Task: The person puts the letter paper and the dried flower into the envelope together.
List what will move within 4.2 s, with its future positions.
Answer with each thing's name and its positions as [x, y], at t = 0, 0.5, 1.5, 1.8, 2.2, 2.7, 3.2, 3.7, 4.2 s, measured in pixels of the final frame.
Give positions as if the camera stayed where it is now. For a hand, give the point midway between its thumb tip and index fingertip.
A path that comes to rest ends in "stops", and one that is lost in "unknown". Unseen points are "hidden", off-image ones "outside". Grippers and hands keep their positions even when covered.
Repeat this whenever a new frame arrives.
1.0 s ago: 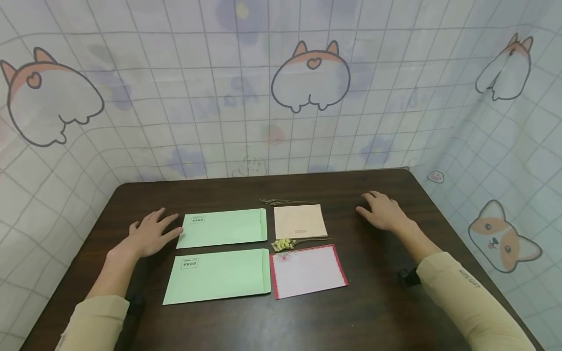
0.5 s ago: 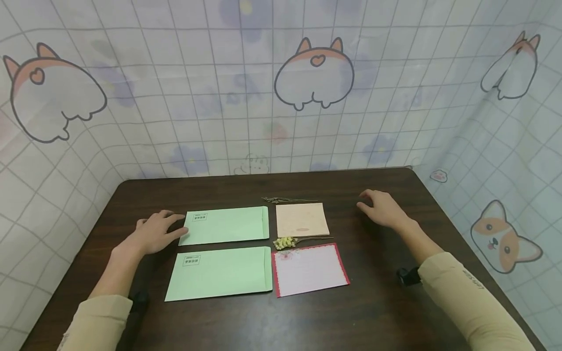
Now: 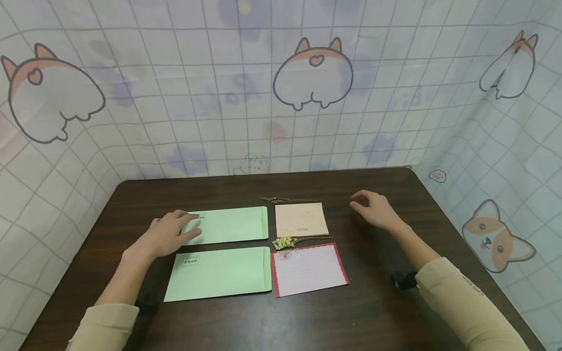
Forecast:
left hand: [202, 222] [218, 225] [244, 249] [248, 258] [248, 265] stops
right hand: [347, 201] [337, 204] [301, 224] [292, 233] [279, 245] [273, 251] [268, 255] [265, 258] [263, 259]

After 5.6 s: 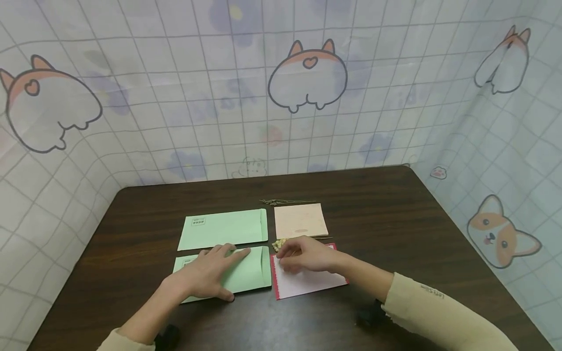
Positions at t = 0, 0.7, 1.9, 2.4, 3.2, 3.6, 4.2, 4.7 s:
red-bordered letter paper: [309, 272] [309, 272] [309, 272] [309, 272] [312, 269] [310, 262] [298, 261] [298, 264]
right hand: [279, 259] [312, 247] [324, 248] [326, 245] [329, 241] [330, 237] [320, 238] [319, 242]

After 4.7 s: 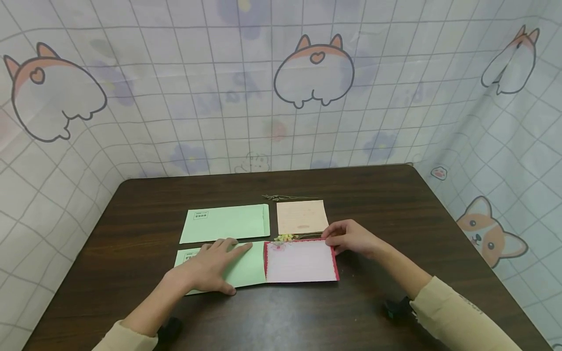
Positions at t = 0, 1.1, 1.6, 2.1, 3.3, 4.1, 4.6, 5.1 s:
red-bordered letter paper: [301, 260] [286, 262] [281, 262] [276, 262] [273, 263] [271, 264] stops
right hand: [322, 238] [310, 237] [305, 238] [300, 240] [285, 243] [279, 244] [274, 244] [271, 243]

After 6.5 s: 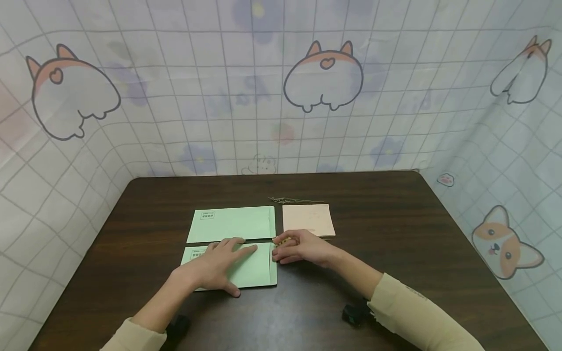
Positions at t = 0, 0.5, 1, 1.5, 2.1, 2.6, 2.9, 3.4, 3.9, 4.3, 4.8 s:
yellow dried flower sprig: [286, 241] [286, 241] [286, 241] [286, 241] [296, 233] [300, 233] [299, 234] [298, 236] [294, 245] [287, 248] [281, 252]
right hand: [275, 245] [294, 235] [319, 232] [328, 236] [330, 238] [331, 237] [330, 238] [331, 239] [323, 241] [315, 243] [305, 243]

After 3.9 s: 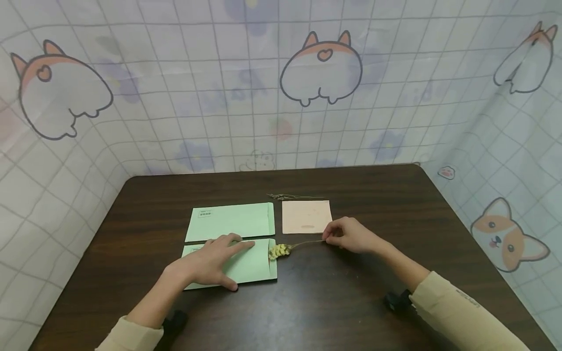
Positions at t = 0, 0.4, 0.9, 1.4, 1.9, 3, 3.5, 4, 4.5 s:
yellow dried flower sprig: [288, 249] [278, 250] [273, 252] [277, 254] [279, 253] [281, 251] hidden hidden hidden
light green envelope: [227, 263] [228, 264] [228, 265] [227, 265] [226, 264] [233, 262] [237, 262] stops
left hand: [247, 261] [248, 261] [246, 262] [247, 263] [247, 261] [254, 260] [258, 260] stops
right hand: [323, 238] [315, 240] [305, 240] [300, 245] [297, 247] [288, 245] stops

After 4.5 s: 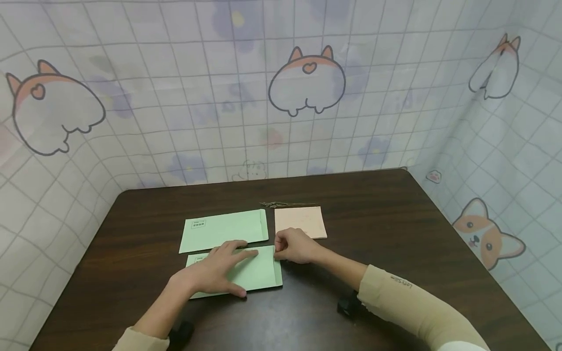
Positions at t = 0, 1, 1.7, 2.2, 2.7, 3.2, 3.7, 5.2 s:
left hand: [253, 267] [246, 226] [245, 225] [248, 225] [243, 224] [241, 227] stops
right hand: [277, 251] [269, 219] [263, 218] [262, 217] [261, 218] [266, 218] [295, 209] [316, 214]

